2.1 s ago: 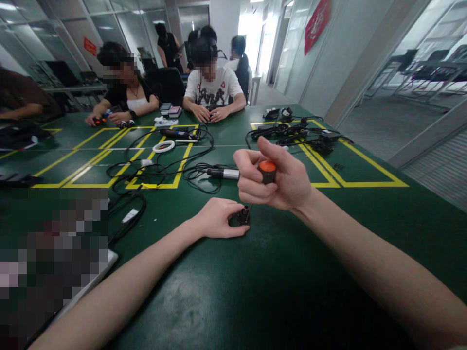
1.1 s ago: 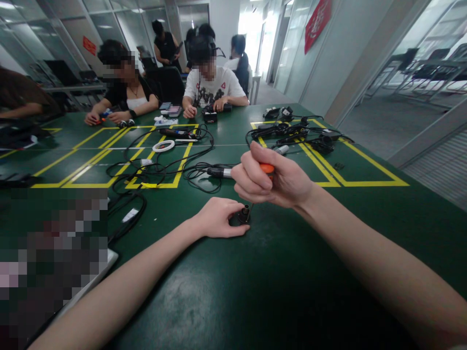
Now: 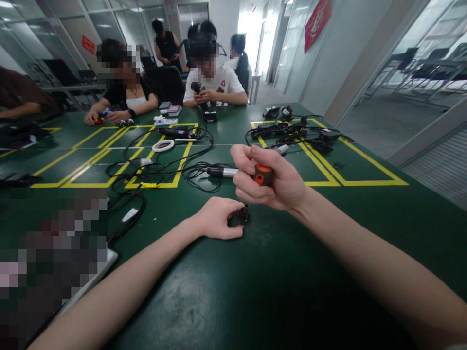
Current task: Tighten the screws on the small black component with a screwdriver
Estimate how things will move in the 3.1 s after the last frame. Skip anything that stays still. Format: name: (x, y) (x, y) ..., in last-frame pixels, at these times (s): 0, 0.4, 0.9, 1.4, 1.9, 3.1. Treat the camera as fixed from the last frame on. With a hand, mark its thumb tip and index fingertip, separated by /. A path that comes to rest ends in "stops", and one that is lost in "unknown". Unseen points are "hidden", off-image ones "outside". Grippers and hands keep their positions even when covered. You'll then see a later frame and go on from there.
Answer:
orange and black screwdriver: (260, 179) (263, 172) (264, 182) (254, 175) (256, 178) (249, 170)
right hand: (244, 141)/(253, 174) (252, 123)/(265, 177) (246, 158)/(260, 178) (251, 131)/(250, 172) (245, 138)/(252, 185) (241, 140)/(250, 185)

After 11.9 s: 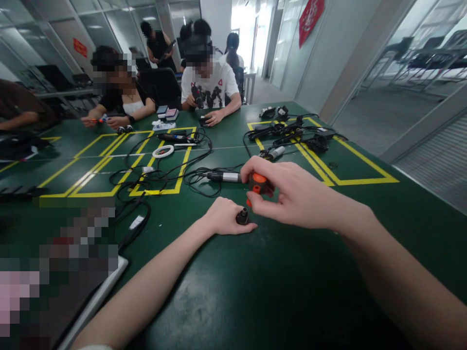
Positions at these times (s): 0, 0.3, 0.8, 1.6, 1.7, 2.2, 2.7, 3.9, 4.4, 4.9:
right hand: (251, 196)/(247, 189) (251, 196)/(256, 193) (240, 201)/(252, 193) (250, 211)/(243, 202) (251, 213)/(239, 205) (246, 212)/(241, 205) (251, 214)/(242, 207) (247, 213)/(239, 204) (243, 211)/(240, 201) (236, 216)/(247, 206)

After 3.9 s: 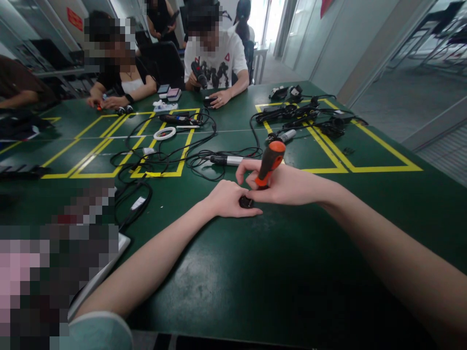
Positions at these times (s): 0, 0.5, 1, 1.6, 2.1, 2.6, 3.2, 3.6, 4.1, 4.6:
orange and black screwdriver: (268, 167) (267, 168) (256, 177) (279, 157) (271, 163) (270, 162) (262, 164) (264, 165) (266, 165) (271, 163)
left hand: (259, 213)/(243, 203) (261, 213)/(241, 203) (261, 212)/(246, 200) (262, 212)/(239, 207) (263, 212)/(237, 206) (261, 212)/(237, 206) (262, 208)/(238, 204) (261, 215)/(246, 198) (260, 211)/(255, 196) (240, 205)/(256, 194)
right hand: (250, 197)/(242, 187) (246, 194)/(243, 183) (239, 199)/(251, 189) (246, 167)/(267, 178) (246, 177)/(257, 185) (248, 176)/(254, 175) (250, 183)/(257, 171) (259, 181)/(241, 164) (264, 146)/(267, 157) (276, 148)/(273, 161)

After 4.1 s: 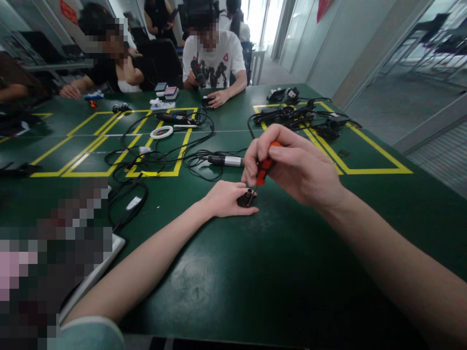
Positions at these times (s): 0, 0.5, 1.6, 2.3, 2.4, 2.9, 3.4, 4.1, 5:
orange and black screwdriver: (265, 166) (270, 164) (274, 167) (275, 168) (275, 168) (269, 166) stops
left hand: (257, 211)/(253, 196) (237, 205)/(254, 195) (241, 196)/(253, 196) (242, 211)/(250, 198) (245, 214)/(250, 199) (247, 214)/(252, 200) (247, 214)/(252, 199) (238, 202)/(253, 201) (239, 201)/(253, 201)
right hand: (264, 148)/(266, 158) (275, 149)/(272, 162) (281, 141)/(270, 168) (287, 138)/(273, 172) (287, 138)/(272, 172) (273, 138)/(266, 160) (273, 139)/(268, 162) (277, 125)/(262, 162) (282, 123)/(261, 173)

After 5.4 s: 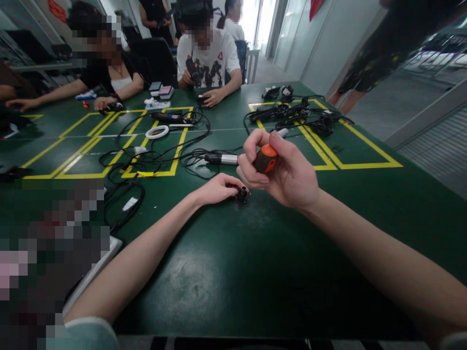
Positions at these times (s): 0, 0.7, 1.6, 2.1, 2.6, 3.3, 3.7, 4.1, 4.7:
left hand: (236, 195)/(248, 194) (242, 212)/(246, 197) stops
right hand: (277, 116)/(256, 162) (286, 117)/(257, 159) (272, 121)/(257, 165) (271, 128)/(258, 160) (273, 129)/(258, 159) (280, 124)/(260, 167) (281, 112)/(261, 170) (289, 114)/(261, 163) (280, 120)/(260, 154)

